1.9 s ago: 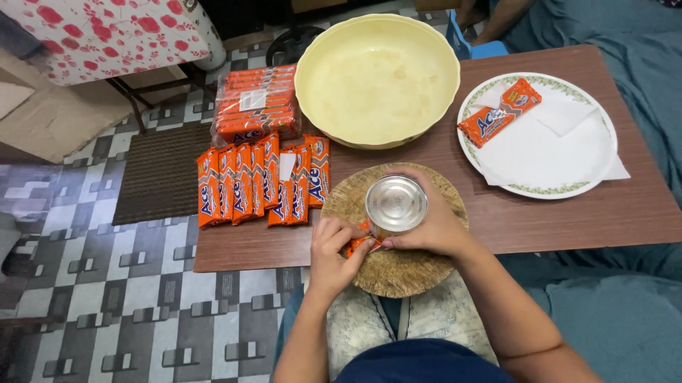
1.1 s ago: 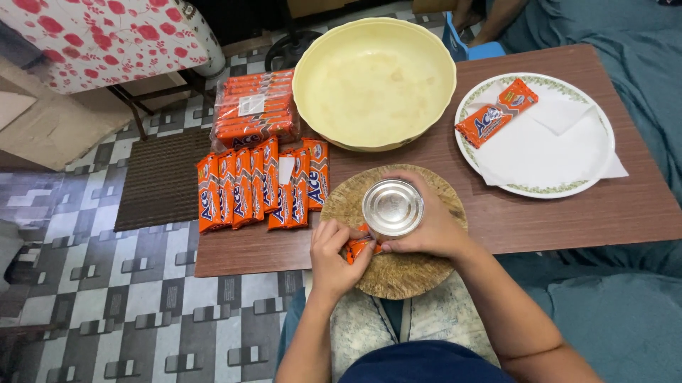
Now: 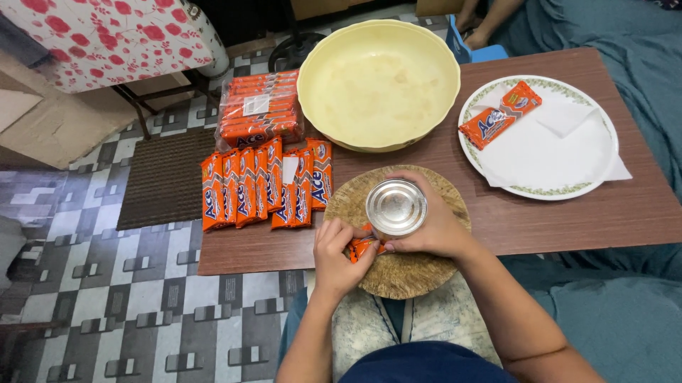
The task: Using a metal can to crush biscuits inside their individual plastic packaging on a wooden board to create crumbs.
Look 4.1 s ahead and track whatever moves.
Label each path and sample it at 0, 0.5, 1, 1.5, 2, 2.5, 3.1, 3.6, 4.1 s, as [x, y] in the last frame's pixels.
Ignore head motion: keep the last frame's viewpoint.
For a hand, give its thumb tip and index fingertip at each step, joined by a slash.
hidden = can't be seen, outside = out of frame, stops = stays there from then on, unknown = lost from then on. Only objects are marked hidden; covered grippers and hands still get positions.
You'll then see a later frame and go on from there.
metal can: [395, 210] [396, 211] [397, 210] [417, 172] [406, 177] stops
orange Ace biscuit packet: [370, 242] [371, 242] [371, 242] [391, 237] [395, 235] [405, 263] [424, 272] stops
left hand: [377, 243]/[368, 237] [377, 243]/[367, 236] [375, 243]/[367, 236] [384, 264]/[367, 237] [383, 249]/[380, 244] [381, 276]/[381, 275] [412, 280]/[401, 275] [392, 276]/[407, 261] [417, 283]/[411, 268]
right hand: [384, 252]/[390, 176] [384, 252]/[390, 176] [384, 252]/[389, 176] [394, 208]/[421, 138] [401, 205]/[416, 138] [443, 261]/[433, 201] [420, 272]/[422, 257] [444, 320]/[444, 228] [420, 291]/[422, 255]

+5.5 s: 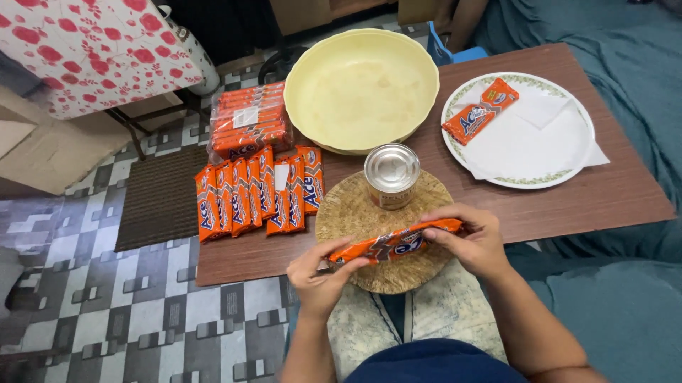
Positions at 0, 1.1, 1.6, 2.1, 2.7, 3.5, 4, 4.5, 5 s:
metal can: [392, 176] [392, 176] [392, 176] [392, 176] [392, 176] [392, 176] [388, 175] [422, 190] [394, 207]
orange Ace biscuit packet: [393, 243] [403, 239] [403, 245] [410, 231] [412, 228] [360, 253] [342, 245] [350, 244] [350, 248]
left hand: [369, 260]/[349, 243] [363, 255]/[353, 256] [351, 250]/[354, 253] [369, 252]/[360, 257] [360, 245]/[359, 250] [321, 251]/[319, 242] [375, 253]/[368, 229] [380, 248]/[367, 229] [373, 251]/[360, 216]
right hand: [426, 232]/[425, 220] [424, 231]/[433, 211] [421, 236]/[429, 214] [431, 223]/[443, 205] [434, 222]/[445, 204] [396, 267]/[393, 244] [370, 203]/[405, 123] [401, 224]/[426, 152] [383, 242]/[393, 173]

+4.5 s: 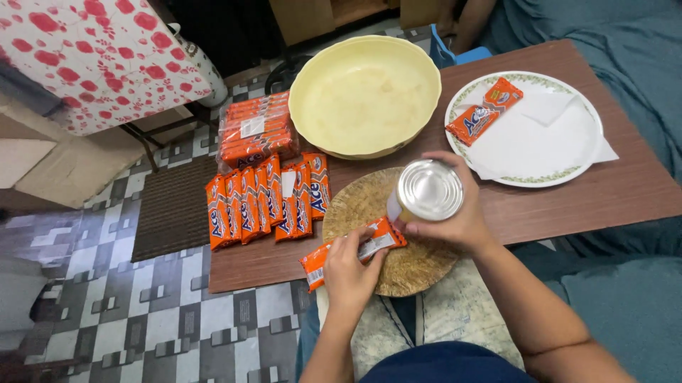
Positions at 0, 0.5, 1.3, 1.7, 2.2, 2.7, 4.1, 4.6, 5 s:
metal can: [425, 195] [398, 213] [393, 223] [395, 222] [395, 224] [398, 225] [380, 232] [384, 225] [371, 234]
left hand: [385, 253]/[372, 235] [378, 257]/[364, 222] [379, 254]/[365, 238] [373, 255]/[368, 245] [369, 255]/[365, 247] [366, 256]/[367, 245] [360, 259]/[354, 241] stops
right hand: [404, 229]/[427, 158] [387, 247]/[395, 179] [388, 254]/[387, 185] [386, 248]/[389, 189] [387, 258]/[389, 188] [387, 262]/[391, 189] [380, 269]/[365, 200] [375, 264]/[368, 188] [373, 268]/[359, 196]

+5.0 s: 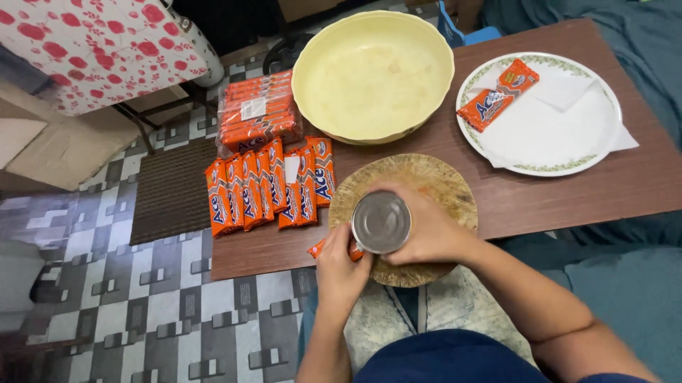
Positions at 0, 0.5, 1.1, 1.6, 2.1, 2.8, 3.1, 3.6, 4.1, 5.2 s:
metal can: [382, 222] [388, 219] [407, 220] [407, 218] [407, 214] [417, 214] [423, 213] [424, 207] [434, 207] [421, 206]
orange Ace biscuit packet: [355, 248] [354, 251] [368, 247] [371, 244] [373, 241] [378, 232] [375, 226] stops
left hand: [368, 246]/[360, 232] [370, 250]/[360, 234] [379, 251]/[372, 227] [383, 250]/[376, 225] [375, 251]/[376, 226] [385, 250]/[378, 228] [398, 245]/[399, 235] stops
right hand: [386, 258]/[373, 182] [381, 253]/[376, 186] [393, 250]/[396, 182] [403, 249]/[396, 185] [406, 244]/[396, 183] [417, 249]/[404, 184] [416, 250]/[414, 176] [425, 244]/[418, 171] [429, 248]/[416, 171] [418, 246]/[406, 168]

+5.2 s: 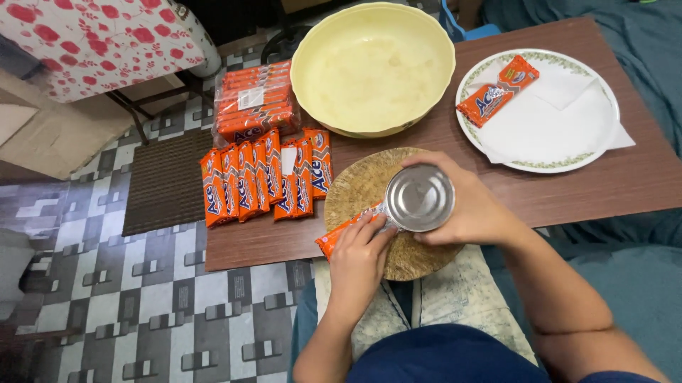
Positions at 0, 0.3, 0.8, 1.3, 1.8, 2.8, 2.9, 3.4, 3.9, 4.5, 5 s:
metal can: [419, 199] [415, 197] [420, 201] [427, 202] [467, 190] [413, 199] [420, 194] [413, 201] [410, 207] [406, 205] [403, 209]
orange Ace biscuit packet: [372, 219] [372, 219] [372, 223] [373, 223] [375, 231] [383, 234] [385, 231] [380, 237] [381, 235] [372, 230] [369, 232]
left hand: [392, 238]/[396, 231] [392, 239]/[397, 231] [391, 238]/[397, 232] [393, 239]/[396, 232] [416, 231]/[411, 224] [389, 241]/[377, 225] [389, 242]/[376, 226] [385, 255]/[376, 223] [402, 249]/[365, 188] [383, 252]/[346, 193] [377, 258]/[335, 195]
right hand: [415, 240]/[404, 160] [415, 239]/[402, 162] [420, 239]/[408, 166] [426, 242]/[413, 167] [441, 229]/[469, 152] [403, 239]/[408, 164] [406, 238]/[414, 158] [403, 242]/[407, 162] [406, 241]/[408, 163] [402, 244]/[399, 171] [396, 246]/[396, 171]

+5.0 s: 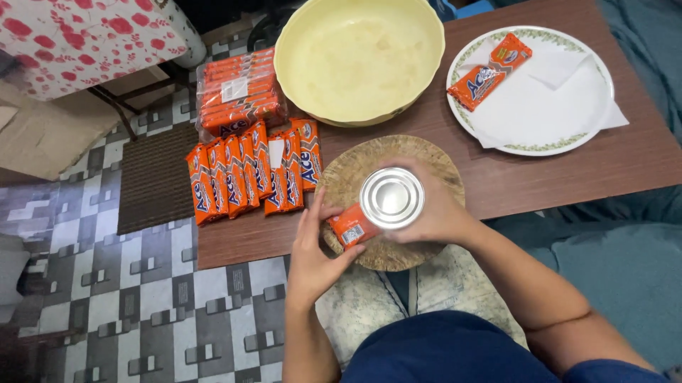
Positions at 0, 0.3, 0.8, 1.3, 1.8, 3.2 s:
metal can: [391, 199] [399, 203] [388, 198] [369, 204] [366, 204] [357, 209]
orange Ace biscuit packet: [357, 223] [356, 223] [355, 223] [345, 228] [339, 229] [339, 234]
left hand: [366, 250]/[321, 187] [365, 248]/[322, 188] [365, 249]/[321, 189] [357, 248]/[308, 201] [352, 250]/[306, 203] [356, 248]/[312, 206]
right hand: [384, 238]/[382, 160] [381, 246]/[383, 162] [378, 240]/[382, 164] [356, 241]/[361, 171] [352, 241]/[358, 171] [350, 244]/[346, 177]

